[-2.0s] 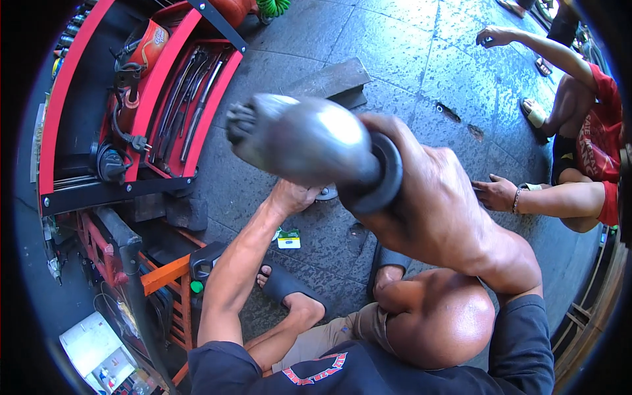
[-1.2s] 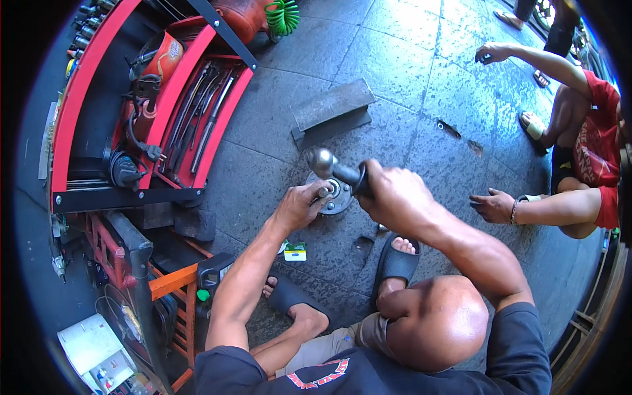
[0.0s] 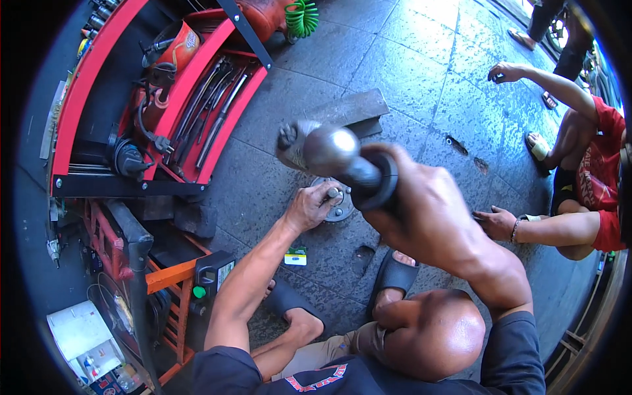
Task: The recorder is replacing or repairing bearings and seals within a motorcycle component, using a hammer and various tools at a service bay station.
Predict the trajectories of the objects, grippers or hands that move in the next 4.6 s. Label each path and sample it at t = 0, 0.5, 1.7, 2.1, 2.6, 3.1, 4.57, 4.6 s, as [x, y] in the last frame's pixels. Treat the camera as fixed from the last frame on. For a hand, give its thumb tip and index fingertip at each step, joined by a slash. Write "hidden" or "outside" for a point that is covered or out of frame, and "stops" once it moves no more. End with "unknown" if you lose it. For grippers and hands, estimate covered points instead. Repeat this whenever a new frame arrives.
ball-peen hammer with black grip: [351, 163] [357, 156] [357, 173] [345, 162] [339, 159] [324, 194] [329, 172] [333, 173]
steel rod punch: [330, 195] [319, 200] [316, 201] [322, 196] [312, 206] [308, 208] [320, 196] [321, 195]
left hand: [339, 198]/[339, 190] [325, 201]/[324, 190] [322, 206]/[321, 195] [331, 201]/[329, 190] [321, 207]/[319, 197] [317, 210]/[317, 202] [329, 202]/[326, 192] [329, 201]/[326, 191]
right hand: [374, 208]/[375, 162] [374, 202]/[375, 165] [356, 213]/[360, 179] [368, 205]/[369, 169] [364, 199]/[360, 159] [357, 216]/[359, 195] [356, 201]/[365, 181] [356, 203]/[365, 184]

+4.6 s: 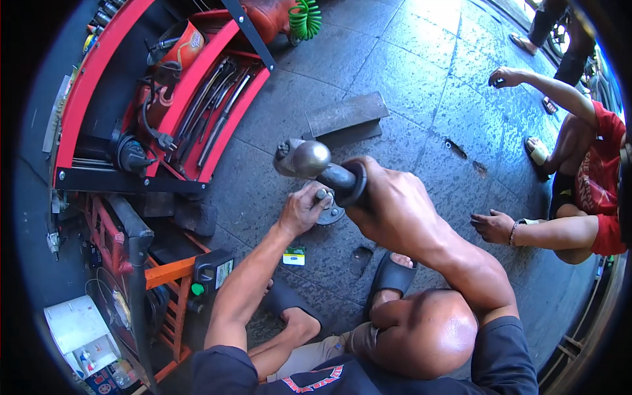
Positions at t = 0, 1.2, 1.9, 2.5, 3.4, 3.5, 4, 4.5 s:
ball-peen hammer with black grip: [332, 173] [336, 191] [349, 190] [351, 193] [422, 209] [415, 196] [424, 201] [396, 205]
steel rod punch: [320, 196] [317, 204] [318, 199] [308, 192] [290, 212] [288, 214] [280, 223] [280, 223]
round metal sprocket hub: [325, 201] [325, 201] [325, 201] [325, 201] [318, 203] [319, 203] [345, 203] [342, 204]
left hand: [328, 202]/[325, 192] [325, 206]/[321, 194] [323, 205]/[318, 196] [315, 189]/[313, 184] [296, 207]/[291, 206] [297, 207]/[293, 204] [324, 200]/[319, 196] [318, 205]/[317, 208]
right hand: [354, 203]/[363, 184] [352, 209]/[358, 192] [356, 214]/[359, 193] [363, 211]/[370, 201] [358, 194]/[366, 181] [399, 198]/[412, 184] [423, 216]/[423, 214] [398, 217]/[392, 224]

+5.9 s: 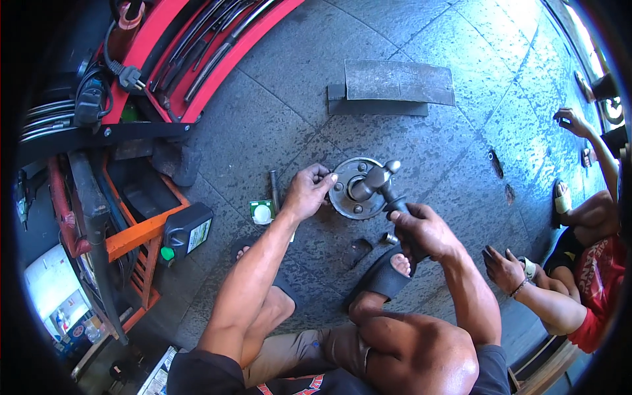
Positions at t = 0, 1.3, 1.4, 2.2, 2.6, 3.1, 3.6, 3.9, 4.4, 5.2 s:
ball-peen hammer with black grip: [391, 199] [389, 204] [403, 192] [426, 215] [392, 205] [392, 197] [404, 205] [447, 199] stops
round metal sprocket hub: [358, 188] [359, 192] [359, 192] [355, 199] [354, 200] [357, 201] [360, 198] [364, 195] stops
left hand: [335, 174]/[332, 178] [338, 175]/[331, 178] [338, 176]/[332, 178] [331, 184]/[326, 183] [329, 183]/[323, 187] [333, 183]/[327, 189] [334, 184]/[329, 191] [331, 178]/[326, 183] [266, 148]/[263, 155] [295, 171]/[289, 173]
right hand: [398, 208]/[400, 219] [393, 217]/[394, 222] [399, 210]/[399, 216] [426, 233]/[420, 236] [394, 222]/[396, 239] [394, 217]/[398, 234] [411, 224]/[411, 234] [445, 219]/[459, 204] [445, 231]/[449, 221] [442, 211]/[445, 203]

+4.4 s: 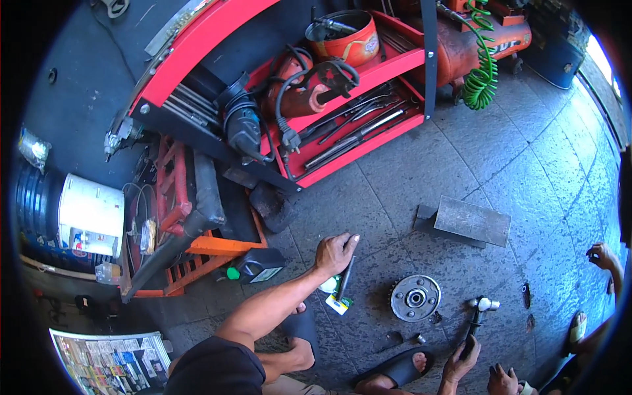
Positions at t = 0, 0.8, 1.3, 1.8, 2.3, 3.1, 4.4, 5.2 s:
round metal sprocket hub: [415, 298] [415, 298] [412, 296] [406, 296] [406, 296] [403, 284] stops
left hand: [357, 236]/[351, 239] [371, 262]/[365, 261] [389, 294]/[382, 278] [386, 293]/[384, 280] [389, 298]/[381, 284] [386, 250]/[372, 209] unknown
right hand: [465, 344]/[472, 336] [469, 327]/[474, 320] [432, 305]/[435, 301] [416, 312]/[422, 307] [416, 315]/[422, 315] unknown

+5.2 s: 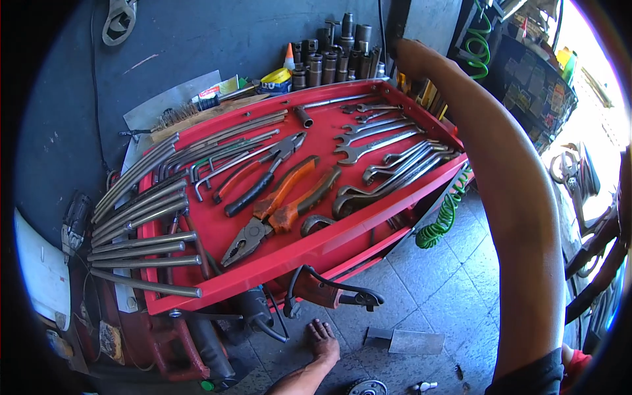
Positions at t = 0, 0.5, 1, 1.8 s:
left hand: [335, 351]/[324, 323] [329, 337]/[326, 322] [332, 338]/[327, 323] [409, 132]/[387, 110]
right hand: [401, 65]/[396, 60] [402, 61]/[409, 53] [400, 61]/[417, 60] [411, 103]/[403, 101]

